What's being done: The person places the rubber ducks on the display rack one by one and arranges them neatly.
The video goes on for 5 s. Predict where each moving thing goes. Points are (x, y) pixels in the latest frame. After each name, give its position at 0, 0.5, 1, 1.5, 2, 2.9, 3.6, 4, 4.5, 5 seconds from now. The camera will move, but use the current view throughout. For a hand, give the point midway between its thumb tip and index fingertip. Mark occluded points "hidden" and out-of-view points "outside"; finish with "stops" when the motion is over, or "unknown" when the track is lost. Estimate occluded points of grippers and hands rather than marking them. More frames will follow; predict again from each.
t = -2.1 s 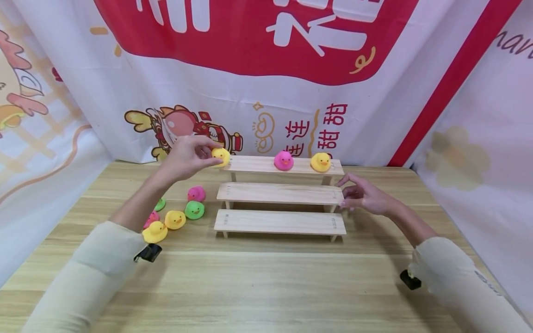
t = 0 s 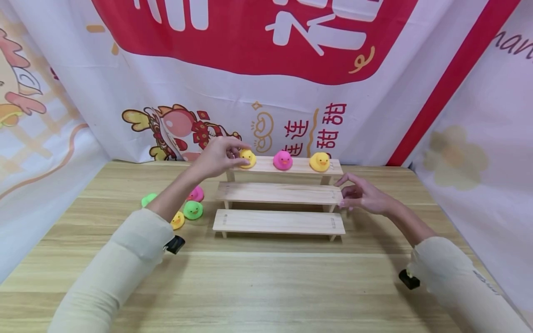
green rubber duck: (149, 200) (149, 200) (149, 200) (149, 200) (149, 200) (153, 202) (155, 197) (163, 195) (174, 192) (189, 190)
left hand: (246, 156) (234, 157) (211, 165) (187, 176) (166, 187) (157, 200) (158, 196) (165, 193) (175, 191) (189, 189)

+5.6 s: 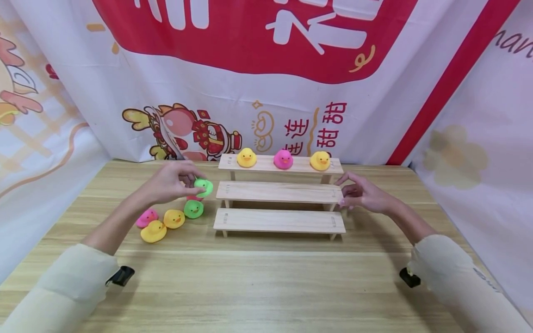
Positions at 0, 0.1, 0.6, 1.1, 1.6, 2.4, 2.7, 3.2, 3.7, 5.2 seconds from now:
green rubber duck: (203, 188) (206, 188) (216, 189) (226, 188) (233, 188) (253, 188) (261, 190) (275, 191) (294, 190) (323, 191)
left hand: (203, 186) (206, 186) (215, 185) (224, 186) (231, 185) (250, 187) (258, 187) (273, 189) (293, 188) (325, 190)

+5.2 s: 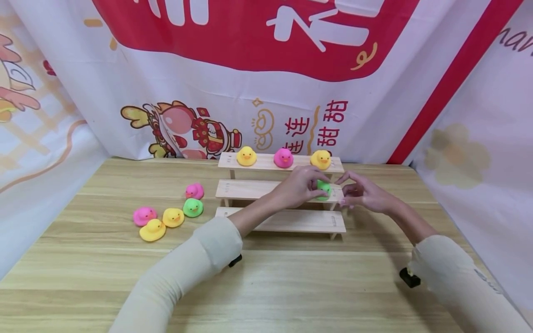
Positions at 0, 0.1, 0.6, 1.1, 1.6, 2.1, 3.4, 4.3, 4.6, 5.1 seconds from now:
pink rubber duck: (145, 216) (145, 216) (145, 216) (145, 216) (145, 216) (145, 216) (145, 216) (145, 218) (147, 214) (154, 204)
left hand: (326, 189) (326, 189) (326, 189) (325, 187) (295, 189) (254, 197) (156, 201) (153, 212) (153, 211) (156, 201)

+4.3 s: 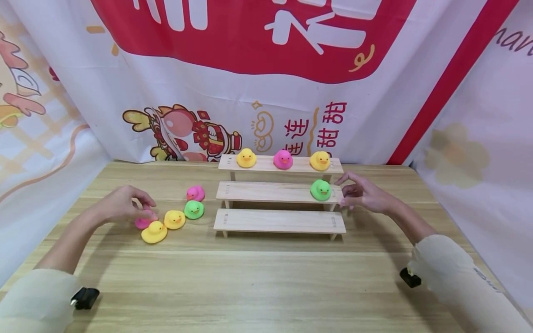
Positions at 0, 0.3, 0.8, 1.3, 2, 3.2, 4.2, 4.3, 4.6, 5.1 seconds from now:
pink rubber duck: (146, 219) (148, 215) (155, 206) (166, 199) (182, 196) (210, 190) (243, 191) (246, 191) (254, 191) (265, 190)
left hand: (154, 213) (154, 213) (157, 203) (166, 199) (181, 196) (207, 189) (241, 191) (245, 191) (252, 189) (264, 190)

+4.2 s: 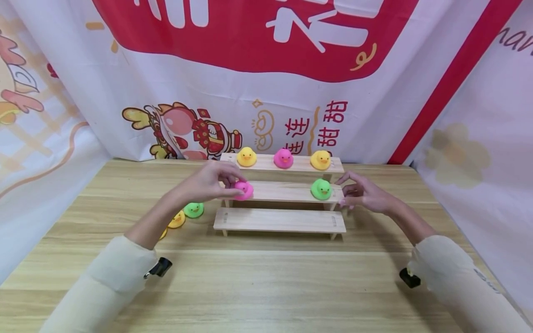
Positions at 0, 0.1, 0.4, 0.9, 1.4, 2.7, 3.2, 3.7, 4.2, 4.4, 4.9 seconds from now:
pink rubber duck: (243, 191) (246, 191) (254, 190) (266, 190) (278, 190) (283, 189) stops
left hand: (241, 190) (245, 190) (253, 188) (264, 189) (277, 189) (278, 186) (249, 194) (221, 197) (197, 200) (193, 205) (195, 207)

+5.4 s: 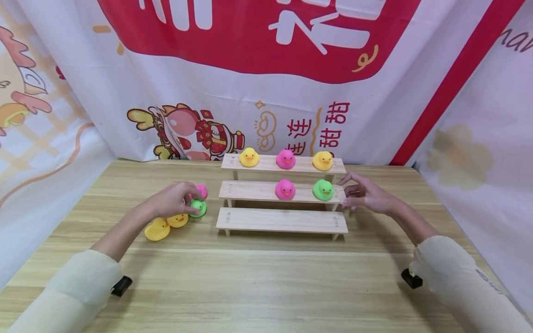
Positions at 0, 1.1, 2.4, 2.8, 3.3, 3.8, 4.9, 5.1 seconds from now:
green rubber duck: (197, 208) (198, 203) (215, 186) (228, 186) (242, 189) (247, 188) stops
left hand: (200, 208) (198, 203) (213, 183) (226, 183) (240, 187) (246, 187) stops

